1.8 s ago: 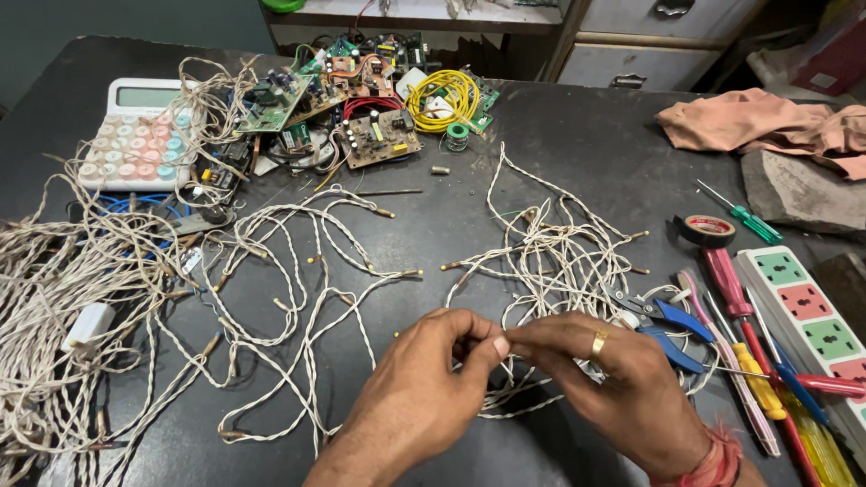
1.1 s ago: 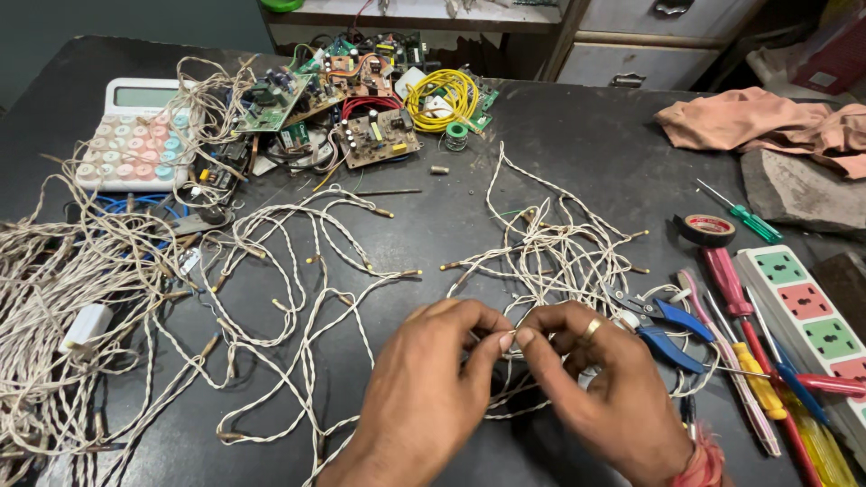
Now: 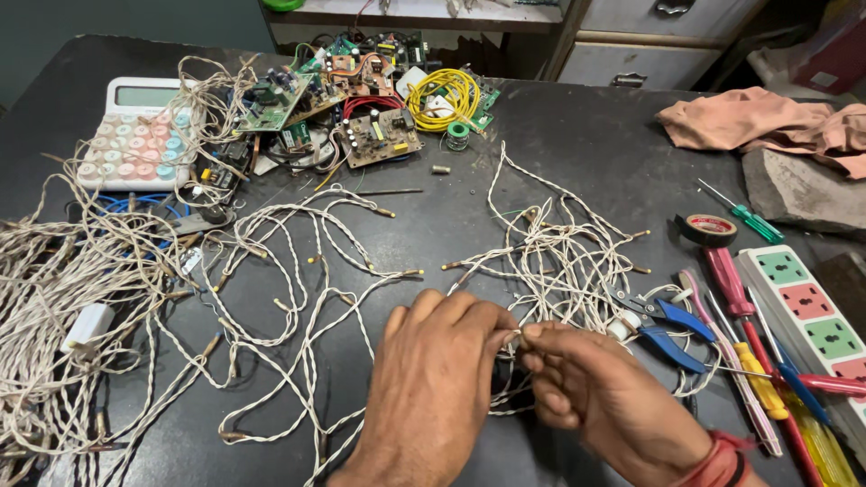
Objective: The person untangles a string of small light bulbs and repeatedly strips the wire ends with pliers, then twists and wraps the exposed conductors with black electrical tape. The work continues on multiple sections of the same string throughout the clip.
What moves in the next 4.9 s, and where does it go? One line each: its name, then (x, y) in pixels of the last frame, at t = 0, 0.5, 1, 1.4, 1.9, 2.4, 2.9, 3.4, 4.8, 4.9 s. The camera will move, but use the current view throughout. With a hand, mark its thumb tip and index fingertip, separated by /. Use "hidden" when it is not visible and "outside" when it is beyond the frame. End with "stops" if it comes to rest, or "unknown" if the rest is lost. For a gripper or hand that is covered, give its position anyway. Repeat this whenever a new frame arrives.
left hand: (505, 333)/(502, 329) (506, 334)/(503, 321) (500, 332)/(496, 320) (512, 342)/(510, 332) (502, 322)/(495, 320) (489, 312)/(504, 307) (503, 329)/(496, 325) (510, 331)/(505, 321) (513, 315)/(510, 307) (512, 314)/(509, 306)
right hand: (541, 337)/(527, 340) (531, 345)/(539, 321) (535, 350)/(541, 312) (536, 347)/(544, 333) (554, 328)/(530, 331) (545, 336)/(533, 315) (531, 345)/(529, 297) (537, 347)/(535, 332) (545, 341)/(542, 316) (543, 341)/(542, 318)

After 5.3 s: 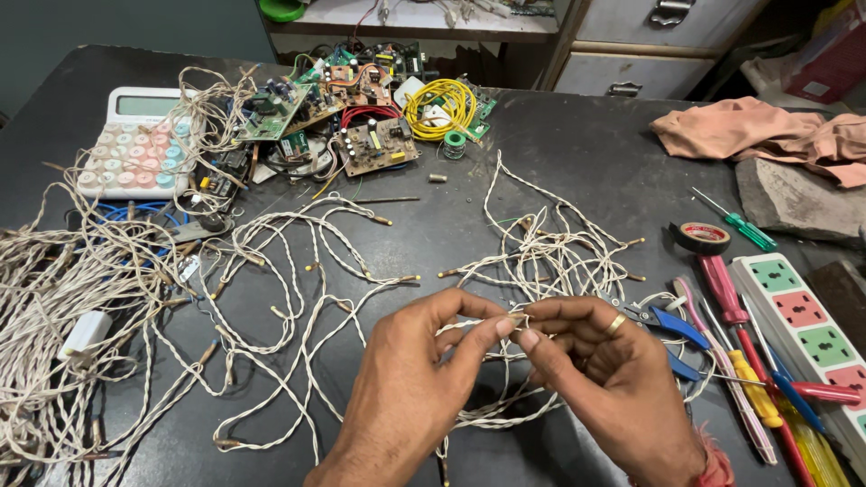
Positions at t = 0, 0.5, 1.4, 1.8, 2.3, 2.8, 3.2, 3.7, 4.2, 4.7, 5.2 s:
right hand: (536, 347)/(530, 321) (531, 348)/(531, 331) (529, 345)/(534, 325) (556, 320)/(524, 321) (548, 329)/(518, 338) (549, 328)/(518, 342) (550, 324)/(521, 340) (549, 324)/(519, 329) (529, 344)/(517, 323) (538, 341)/(523, 316) (537, 341)/(523, 314)

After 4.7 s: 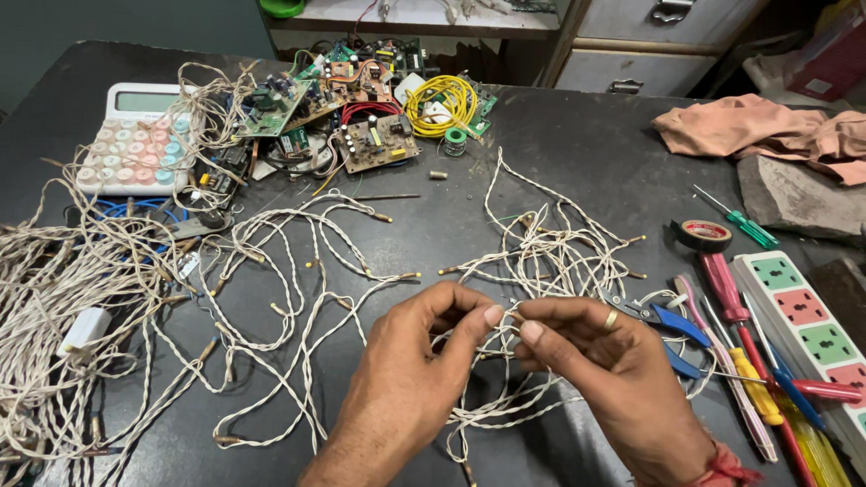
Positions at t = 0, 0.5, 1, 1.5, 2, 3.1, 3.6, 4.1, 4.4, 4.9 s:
white twisted-wire string of small light bulbs: (525, 299) (523, 299) (525, 300) (522, 306) (522, 306) (526, 302) (521, 303) (530, 294) (528, 301) (515, 284)
left hand: (492, 312)/(486, 316) (498, 328)/(499, 312) (479, 296)/(479, 321) (468, 296)/(456, 341) (460, 283)/(478, 349) (481, 369)/(466, 345) (458, 366)/(465, 360) (281, 314)/(282, 295) (319, 350)/(290, 282) (362, 335)/(363, 312)
right hand: (540, 338)/(525, 313) (538, 338)/(525, 311) (538, 338)/(522, 311) (551, 331)/(544, 294) (564, 317)/(561, 290) (535, 336)/(539, 316) (551, 316)/(552, 312) (655, 277)/(654, 277) (633, 303)/(652, 312) (504, 353)/(499, 316)

